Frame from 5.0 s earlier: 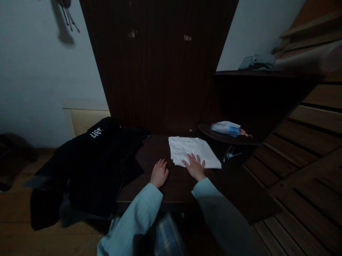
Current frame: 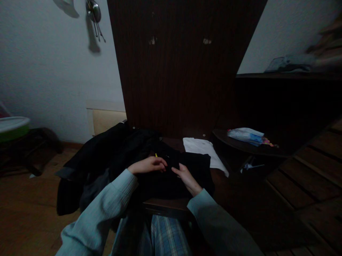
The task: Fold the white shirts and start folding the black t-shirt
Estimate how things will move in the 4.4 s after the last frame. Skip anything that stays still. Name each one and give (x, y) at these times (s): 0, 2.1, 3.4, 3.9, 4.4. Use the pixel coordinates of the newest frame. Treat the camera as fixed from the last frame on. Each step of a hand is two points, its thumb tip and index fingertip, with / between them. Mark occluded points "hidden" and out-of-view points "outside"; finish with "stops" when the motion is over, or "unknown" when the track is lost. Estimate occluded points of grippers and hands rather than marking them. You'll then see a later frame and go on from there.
black printed t-shirt: (170, 173) (176, 189) (179, 196) (182, 194) (176, 190)
left hand: (163, 167)/(167, 166) (140, 119)/(140, 124) (151, 149)/(145, 146) (149, 134)/(148, 135) (146, 139)/(151, 140)
right hand: (171, 168)/(170, 164) (231, 124)/(227, 126) (206, 150)/(213, 149) (213, 139)/(214, 141) (208, 141)/(203, 142)

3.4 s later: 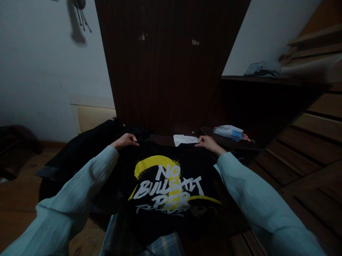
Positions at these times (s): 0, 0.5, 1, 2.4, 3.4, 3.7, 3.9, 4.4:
black printed t-shirt: (168, 188) (170, 186) (166, 184) (165, 180) stops
left hand: (141, 145)/(136, 143) (139, 131)/(138, 132) (137, 136)/(142, 137) (154, 153)/(156, 148) (130, 149)/(126, 147) (132, 141)/(132, 143) (131, 142)/(127, 141) (137, 140)/(138, 133)
right hand: (194, 146)/(200, 144) (199, 135)/(200, 137) (196, 138)/(191, 138) (169, 153)/(168, 147) unknown

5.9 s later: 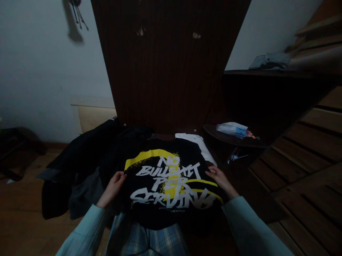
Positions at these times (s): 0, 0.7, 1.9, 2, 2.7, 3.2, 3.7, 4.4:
left hand: (129, 173)/(126, 176) (128, 169)/(118, 175) (125, 185)/(125, 187) (124, 182)/(123, 185) (128, 207)/(125, 207) (124, 201)/(123, 206) (141, 143)/(139, 141) (136, 134)/(134, 132)
right hand: (205, 171)/(208, 171) (208, 170)/(210, 168) (212, 183)/(215, 188) (214, 181)/(216, 187) (215, 191)/(217, 194) (219, 189)/(221, 193) (192, 141)/(193, 139) (191, 136)/(191, 134)

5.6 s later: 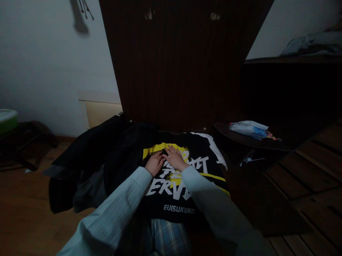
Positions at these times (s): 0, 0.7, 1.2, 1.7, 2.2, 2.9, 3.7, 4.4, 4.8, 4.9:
black printed t-shirt: (175, 175) (174, 172) (176, 174) (176, 174) (175, 175) (175, 174) (180, 180) (184, 180) (182, 180) (181, 180)
left hand: (163, 159)/(164, 157) (138, 135)/(136, 137) (167, 156)/(168, 154) (165, 162)/(165, 151) (159, 145)/(160, 143) (152, 145)/(154, 144) (163, 162)/(161, 156) (162, 155)/(159, 148) (164, 158)/(162, 150) (165, 165)/(162, 155)
right hand: (164, 155)/(166, 149) (160, 155)/(162, 148) (173, 139)/(170, 140) (173, 144)/(171, 142) (176, 149)/(174, 147) (175, 147)/(172, 146) (194, 161)/(191, 152) (222, 145)/(222, 145) (203, 140)/(202, 139) (179, 139)/(178, 138)

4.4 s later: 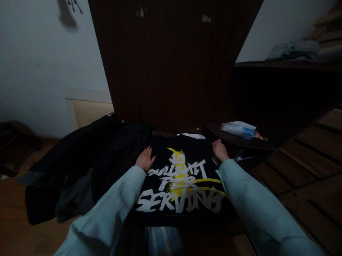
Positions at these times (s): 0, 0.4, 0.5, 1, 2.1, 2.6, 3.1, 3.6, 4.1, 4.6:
black printed t-shirt: (177, 181) (176, 181) (174, 181) (172, 182) (173, 182) (174, 182) (177, 183) (184, 184) (180, 185) (180, 185)
left hand: (155, 156)/(152, 149) (158, 159)/(155, 152) (158, 166)/(155, 157) (146, 168)/(147, 165) (154, 166)/(151, 164) (153, 151)/(154, 146) (152, 150)/(153, 145) (159, 175)/(158, 165) (153, 177)/(149, 176) (152, 169)/(151, 167)
right hand: (214, 144)/(214, 144) (195, 140)/(195, 139) (173, 139)/(171, 139) (156, 142)/(156, 142) (152, 141)/(153, 139) (161, 151)/(163, 150) (159, 160)/(158, 153) (172, 166)/(170, 157) (157, 154)/(161, 155) (157, 170)/(157, 162)

